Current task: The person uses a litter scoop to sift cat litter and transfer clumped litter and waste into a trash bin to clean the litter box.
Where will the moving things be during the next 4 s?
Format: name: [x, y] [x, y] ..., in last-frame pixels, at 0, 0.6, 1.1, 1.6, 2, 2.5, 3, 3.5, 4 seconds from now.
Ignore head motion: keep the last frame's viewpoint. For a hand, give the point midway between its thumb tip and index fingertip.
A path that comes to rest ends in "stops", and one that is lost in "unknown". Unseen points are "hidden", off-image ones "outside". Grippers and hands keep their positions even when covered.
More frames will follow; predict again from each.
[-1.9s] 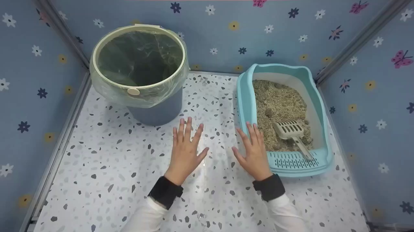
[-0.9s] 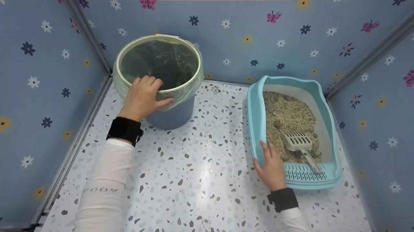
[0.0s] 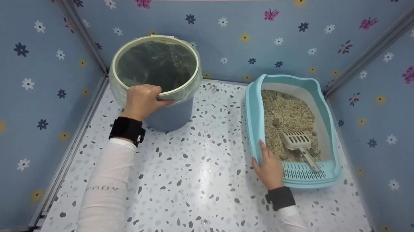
trash bin with green liner: [157, 82] [163, 90] [171, 98] [180, 108] [189, 117] stops
white slotted litter scoop: [299, 144] [299, 144] [299, 144] [299, 144] [299, 144] [299, 144] [298, 141] [298, 142] [304, 134]
left hand: [159, 98] [167, 110] [175, 121] [186, 135] [196, 147] [200, 152] stops
right hand: [252, 146] [251, 146] [251, 146] [251, 146] [252, 146] [253, 146] [298, 142] [299, 151] [311, 141]

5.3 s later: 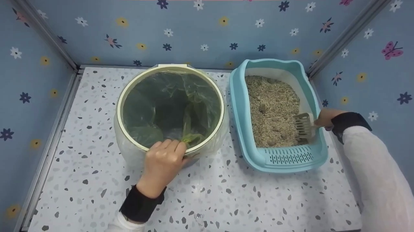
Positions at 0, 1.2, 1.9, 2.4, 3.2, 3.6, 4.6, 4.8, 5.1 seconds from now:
white slotted litter scoop: [306, 127] [305, 129] [291, 131] [275, 128] [268, 130] [269, 130] [280, 113] [283, 111] [286, 109]
right hand: [313, 122] [318, 128] [300, 131] [279, 129] [272, 133] [272, 135] [280, 131] [281, 130] [283, 129]

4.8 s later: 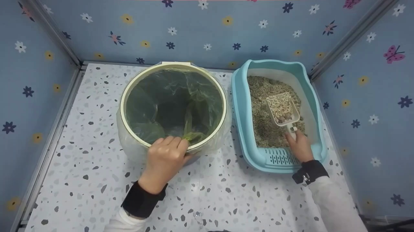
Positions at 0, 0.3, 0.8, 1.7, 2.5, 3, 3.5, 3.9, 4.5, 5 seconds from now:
white slotted litter scoop: [285, 111] [288, 109] [295, 105] [288, 110] [286, 113] [285, 110] [287, 111] [288, 112] [291, 110] [291, 88]
right hand: [282, 131] [284, 129] [286, 125] [285, 129] [286, 132] [286, 131] [291, 127] [291, 130] [292, 128] [299, 108]

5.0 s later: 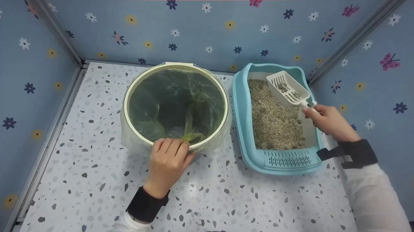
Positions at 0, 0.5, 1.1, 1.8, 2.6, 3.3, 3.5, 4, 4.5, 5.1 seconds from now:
white slotted litter scoop: [290, 92] [246, 74] [201, 93] [195, 100] [289, 89] [297, 125] [296, 131] [282, 137] [269, 139] [264, 140]
right hand: [299, 111] [265, 92] [227, 95] [223, 96] [305, 101] [309, 127] [307, 130] [294, 136] [279, 138] [270, 143]

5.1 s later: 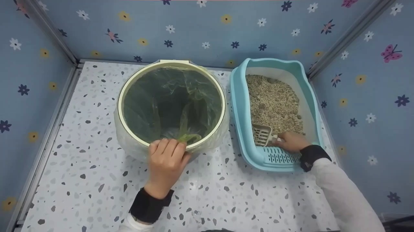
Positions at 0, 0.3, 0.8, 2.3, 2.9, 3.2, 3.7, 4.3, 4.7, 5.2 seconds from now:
white slotted litter scoop: [263, 136] [265, 133] [272, 119] [285, 107] [283, 108] [283, 108] [279, 110] [280, 111] [282, 109] [283, 90]
right hand: [270, 140] [272, 139] [279, 133] [284, 127] [284, 128] [281, 127] [278, 127] [283, 130] [287, 127] [289, 110]

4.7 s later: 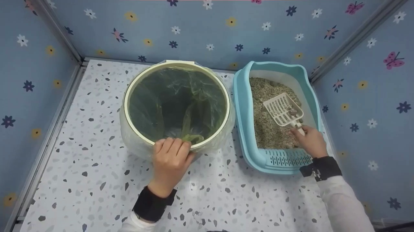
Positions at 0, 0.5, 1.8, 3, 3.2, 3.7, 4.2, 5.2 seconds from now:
white slotted litter scoop: [285, 112] [287, 93] [210, 87] [233, 78] [260, 71] [294, 89] [299, 115] [286, 127]
right hand: [289, 130] [292, 113] [238, 92] [265, 92] [283, 90] [309, 105] [311, 123] [292, 133]

